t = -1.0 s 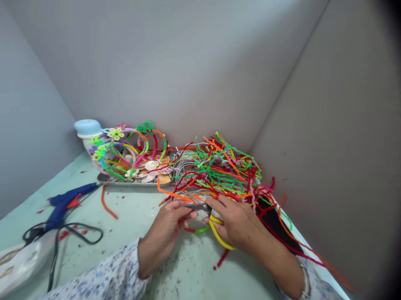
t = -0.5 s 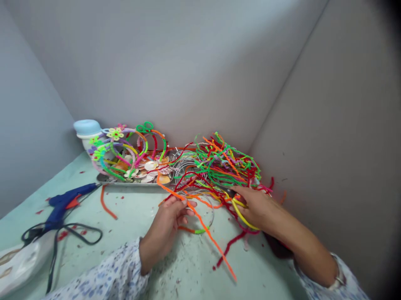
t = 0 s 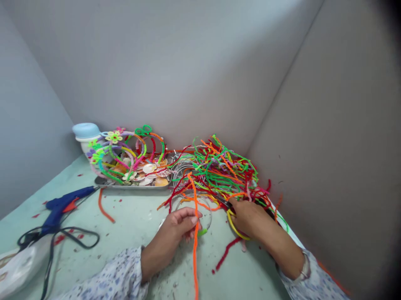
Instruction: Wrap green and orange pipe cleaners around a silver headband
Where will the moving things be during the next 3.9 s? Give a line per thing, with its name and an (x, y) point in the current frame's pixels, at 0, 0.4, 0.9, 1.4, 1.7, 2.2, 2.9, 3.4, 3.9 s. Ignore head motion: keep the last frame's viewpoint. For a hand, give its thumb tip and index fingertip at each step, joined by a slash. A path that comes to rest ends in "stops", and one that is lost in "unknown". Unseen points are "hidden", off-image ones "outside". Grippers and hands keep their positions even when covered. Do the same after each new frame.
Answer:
yellow-handled scissors: (234, 218) (236, 222) (241, 231) stops
long orange pipe cleaner: (197, 227) (199, 230) (211, 229) (213, 223) (215, 220) (252, 229) (261, 230) (250, 191) (221, 191)
left hand: (201, 218)/(201, 219) (204, 223)/(206, 222) (214, 239)/(213, 246) (213, 244)/(211, 249) (213, 244)/(210, 251) (197, 216)/(196, 203) (195, 219)/(194, 229) (190, 209)/(188, 218) (196, 216)/(195, 230)
right hand: (235, 213)/(231, 206) (208, 207)/(206, 209) (222, 187)/(222, 193) (226, 184)/(223, 185) (230, 179)/(227, 180) (220, 203)/(223, 210) (217, 220)/(223, 225) (218, 204)/(210, 196) (221, 187)/(216, 189)

